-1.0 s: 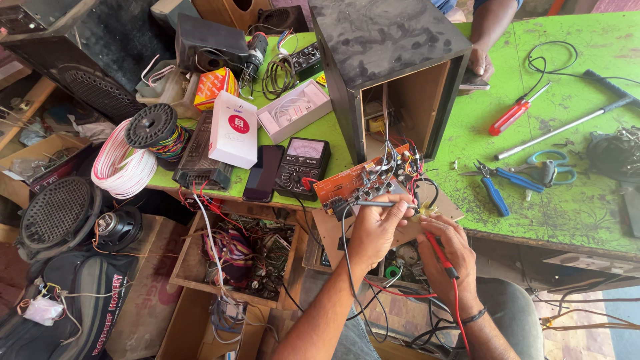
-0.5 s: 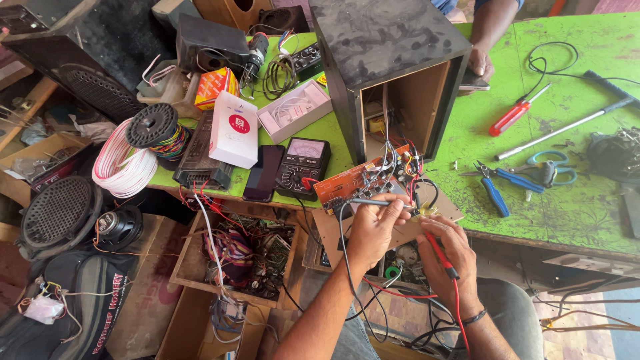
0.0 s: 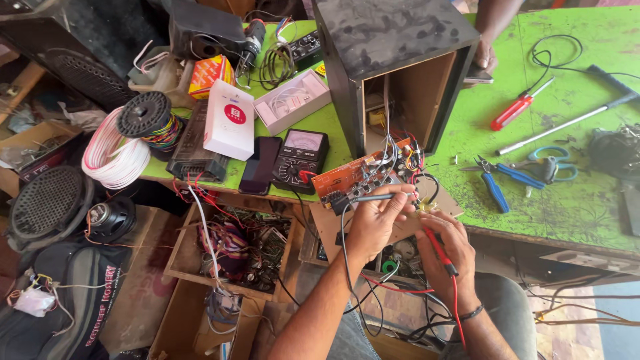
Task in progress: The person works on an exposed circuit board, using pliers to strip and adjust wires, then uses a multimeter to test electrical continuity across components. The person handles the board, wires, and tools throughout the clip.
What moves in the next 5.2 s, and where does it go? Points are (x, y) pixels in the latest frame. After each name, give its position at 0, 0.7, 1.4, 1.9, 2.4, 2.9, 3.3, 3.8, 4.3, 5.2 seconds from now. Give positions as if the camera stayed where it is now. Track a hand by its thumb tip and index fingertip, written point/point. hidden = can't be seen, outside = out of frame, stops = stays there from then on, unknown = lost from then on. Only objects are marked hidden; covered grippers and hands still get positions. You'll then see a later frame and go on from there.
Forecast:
black multimeter probe: (377, 197) (381, 198) (374, 199) (365, 195) (362, 195) (371, 196) (375, 197) (382, 199) (383, 200) (407, 206)
red multimeter probe: (438, 249) (440, 248) (439, 248) (437, 249) (437, 249) (430, 239) (447, 228) (447, 227) (438, 213) (460, 225)
left hand: (404, 195)/(413, 190) (408, 195)/(415, 191) (398, 196)/(404, 197) (388, 192)/(393, 192) (386, 192)/(390, 193) (393, 195)/(395, 195) (396, 197)/(398, 198) (404, 195)/(409, 182) (403, 191)/(416, 178) (425, 183)/(422, 177)
right hand: (417, 234)/(424, 220) (418, 233)/(426, 220) (419, 234)/(425, 219) (418, 235)/(422, 222) (418, 233)/(422, 221) (421, 219)/(420, 201) (431, 205)/(434, 199) (428, 202)/(432, 188) (418, 198)/(421, 185) (428, 199)/(447, 199)

